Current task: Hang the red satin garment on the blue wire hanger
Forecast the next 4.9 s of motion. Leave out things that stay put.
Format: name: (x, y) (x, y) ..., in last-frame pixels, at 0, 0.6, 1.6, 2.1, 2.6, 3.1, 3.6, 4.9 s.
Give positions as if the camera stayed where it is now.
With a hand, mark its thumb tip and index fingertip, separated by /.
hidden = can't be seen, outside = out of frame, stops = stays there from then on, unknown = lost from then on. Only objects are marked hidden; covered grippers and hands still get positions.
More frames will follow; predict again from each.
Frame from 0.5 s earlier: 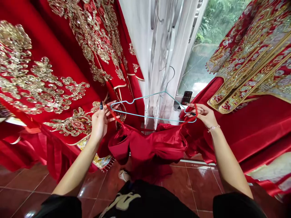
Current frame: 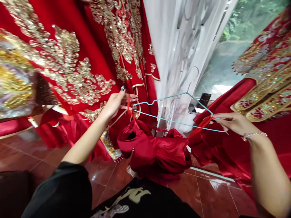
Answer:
red satin garment: (155, 153) (163, 151) (158, 151) (161, 144) (162, 144) (160, 144) (163, 144) (168, 138)
left hand: (126, 85)/(133, 97) (148, 111)/(146, 116) (137, 118)/(137, 117) (138, 99)/(137, 95) (148, 98)/(152, 93) (139, 118)/(144, 114) (134, 100)/(131, 101) (197, 118)/(197, 120)
right hand: (212, 120)/(208, 117) (210, 122)/(206, 116) (203, 144)/(199, 138) (213, 129)/(247, 122) (206, 122)/(227, 95) (216, 127)/(217, 116) (214, 117)/(210, 106) unknown

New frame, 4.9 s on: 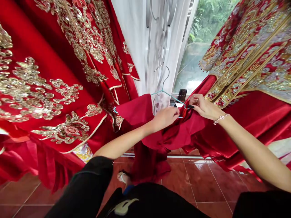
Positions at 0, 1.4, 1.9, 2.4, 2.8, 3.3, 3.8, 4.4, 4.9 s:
red satin garment: (156, 136) (148, 133) (150, 137) (148, 139) (151, 140) (150, 138) (151, 138) (154, 145) (154, 143)
left hand: (177, 115)/(178, 116) (121, 122)/(121, 126) unknown

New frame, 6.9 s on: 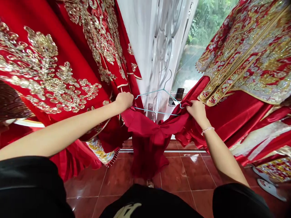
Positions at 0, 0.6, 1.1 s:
red satin garment: (151, 134) (155, 142) (150, 157)
left hand: (128, 99)/(128, 99) (122, 121)/(126, 113) (122, 164)/(125, 165)
right hand: (188, 106)/(187, 107) (189, 126)/(193, 125) (180, 138)/(187, 133)

